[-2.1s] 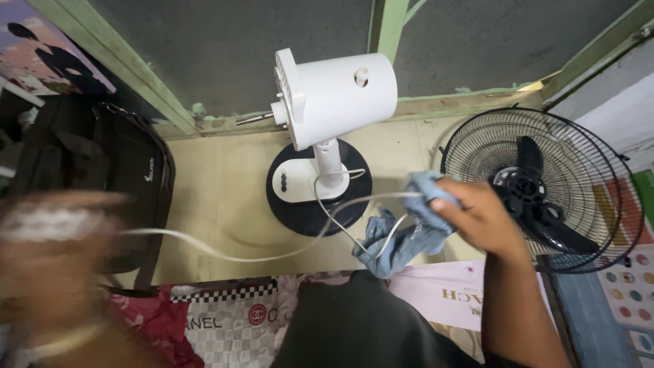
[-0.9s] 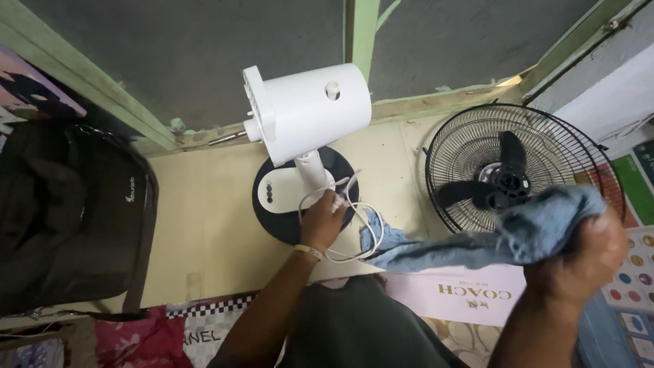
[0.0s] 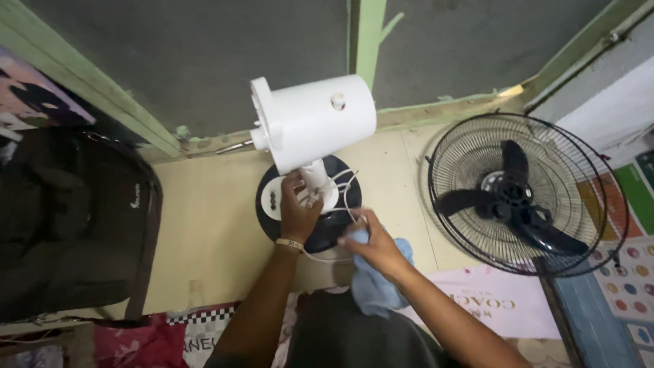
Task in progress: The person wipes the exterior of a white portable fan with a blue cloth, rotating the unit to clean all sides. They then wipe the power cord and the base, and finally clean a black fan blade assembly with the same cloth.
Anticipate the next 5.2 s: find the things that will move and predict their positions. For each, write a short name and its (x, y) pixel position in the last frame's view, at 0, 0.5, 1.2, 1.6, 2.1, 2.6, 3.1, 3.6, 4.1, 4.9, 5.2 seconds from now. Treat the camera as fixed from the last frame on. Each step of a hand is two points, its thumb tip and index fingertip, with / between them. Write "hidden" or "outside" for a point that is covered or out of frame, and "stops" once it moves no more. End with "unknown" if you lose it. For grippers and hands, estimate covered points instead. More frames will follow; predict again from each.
white fan body with black base: (311, 162) (311, 161) (297, 157) (309, 156) (296, 157) (299, 154) (312, 158) (311, 160) (313, 150) stops
blue cloth: (376, 278) (361, 261) (363, 239) (366, 233) (378, 235) (395, 250) (391, 243) (390, 245) (391, 245) (403, 245) (425, 221)
white power cord: (345, 210) (290, 274) (310, 256) (321, 249) (340, 242) (361, 211) (369, 209) (373, 205) (376, 215) (397, 208) (456, 211)
left hand: (323, 195)/(303, 176) (327, 187)/(317, 163) (326, 180)/(302, 166) (322, 172)/(302, 163) (321, 168)/(295, 162) (324, 163)/(287, 160) (335, 167)/(303, 161) (332, 186)/(295, 175) (359, 197)/(346, 195) (383, 193)/(365, 182) (405, 187)/(388, 157)
right hand: (343, 241)/(352, 217) (286, 177)/(308, 159) (302, 177)/(295, 146) (319, 171)/(305, 144) (345, 179)/(335, 149) (374, 229)/(371, 219) (392, 202)/(390, 197) (394, 188)/(391, 184) (401, 195)/(399, 194) (414, 181)/(414, 173) (472, 146)/(464, 141)

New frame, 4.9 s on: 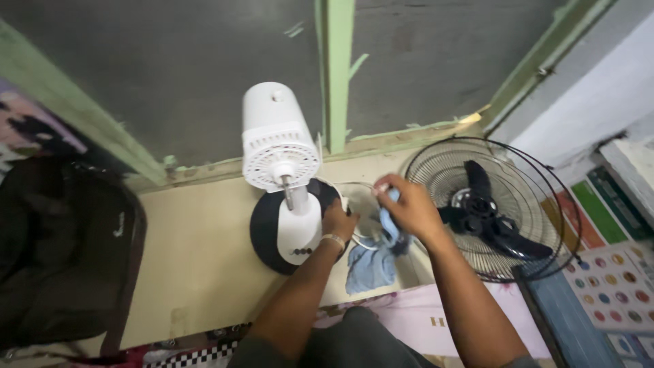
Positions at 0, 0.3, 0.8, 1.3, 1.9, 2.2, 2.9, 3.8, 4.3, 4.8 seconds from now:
blue cloth: (375, 256) (393, 230) (395, 233) (407, 262) (400, 183) (446, 170) (446, 163) (397, 144) (375, 109) (364, 192)
white power cord: (362, 217) (397, 206) (375, 170) stops
round black blade cap: (473, 224) (473, 224) (476, 220) (479, 216) (433, 186) hidden hidden hidden hidden (395, 109)
left hand: (359, 212)/(341, 204) (375, 203)/(357, 177) (397, 211)/(388, 189) (390, 282)/(410, 254) (398, 204)/(387, 174) (427, 206)/(435, 168) (423, 198)/(441, 164) (393, 175)/(386, 138) (379, 152)/(359, 106) (350, 191)/(348, 151)
right hand: (380, 195)/(380, 188) (425, 160)/(419, 156) (456, 201)/(462, 184) (476, 219)/(482, 206) (467, 176)/(438, 175) (428, 175)/(412, 165) (446, 149)/(411, 139) (434, 88)/(363, 87) (385, 116)/(352, 98) (430, 91)/(371, 95)

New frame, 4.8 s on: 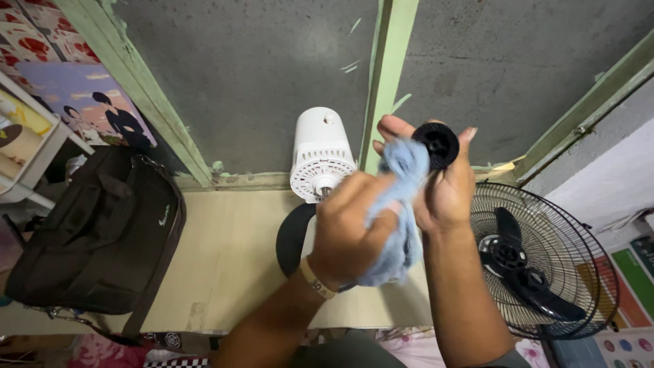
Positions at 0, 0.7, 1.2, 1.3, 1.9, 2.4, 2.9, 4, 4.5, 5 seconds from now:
blue cloth: (399, 210) (405, 166) (403, 229) (392, 225) (433, 199) (421, 223) (422, 260) (418, 223) (432, 147) (464, 154)
round black blade cap: (435, 145) (423, 172) (453, 162) (452, 163) (455, 166) (458, 169) (462, 177) (459, 191) (461, 150) (459, 147)
left hand: (386, 207)/(390, 171) (399, 174)/(389, 138) (392, 210)/(396, 182) (378, 205)/(384, 179) (414, 211)/(431, 160) (409, 222)/(422, 181) (411, 245)/(435, 212) (418, 228)/(430, 181) (429, 167)/(423, 120) (460, 178)/(471, 137)
right hand: (473, 132)/(418, 127) (452, 156)/(409, 145) (480, 169)/(458, 146) (469, 173)/(464, 146) (417, 202)/(454, 142) (435, 184)/(470, 144) (498, 188)/(484, 157) (498, 189)/(458, 154) (480, 147)/(461, 117) (523, 139)/(476, 98)

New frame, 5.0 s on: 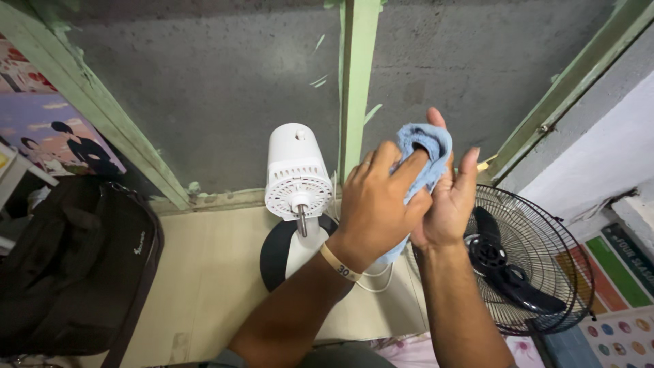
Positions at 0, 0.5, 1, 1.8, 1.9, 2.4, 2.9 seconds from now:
blue cloth: (424, 169) (405, 209) (378, 204) (391, 248) (388, 250) (407, 220) (388, 245)
round black blade cap: (421, 161) (419, 158) (405, 168) (409, 182) (409, 184) (417, 183) (425, 183)
left hand: (422, 192)/(428, 153) (405, 217)/(410, 187) (380, 205)/(371, 162) (394, 247)/(399, 212) (389, 243)/(393, 208) (403, 236)/(415, 183) (385, 247)/(392, 200)
right hand: (477, 150)/(431, 113) (442, 148)/(422, 121) (426, 159)/(405, 136) (443, 173)/(409, 149) (434, 173)/(410, 155) (435, 174)/(413, 160) (459, 171)/(421, 162)

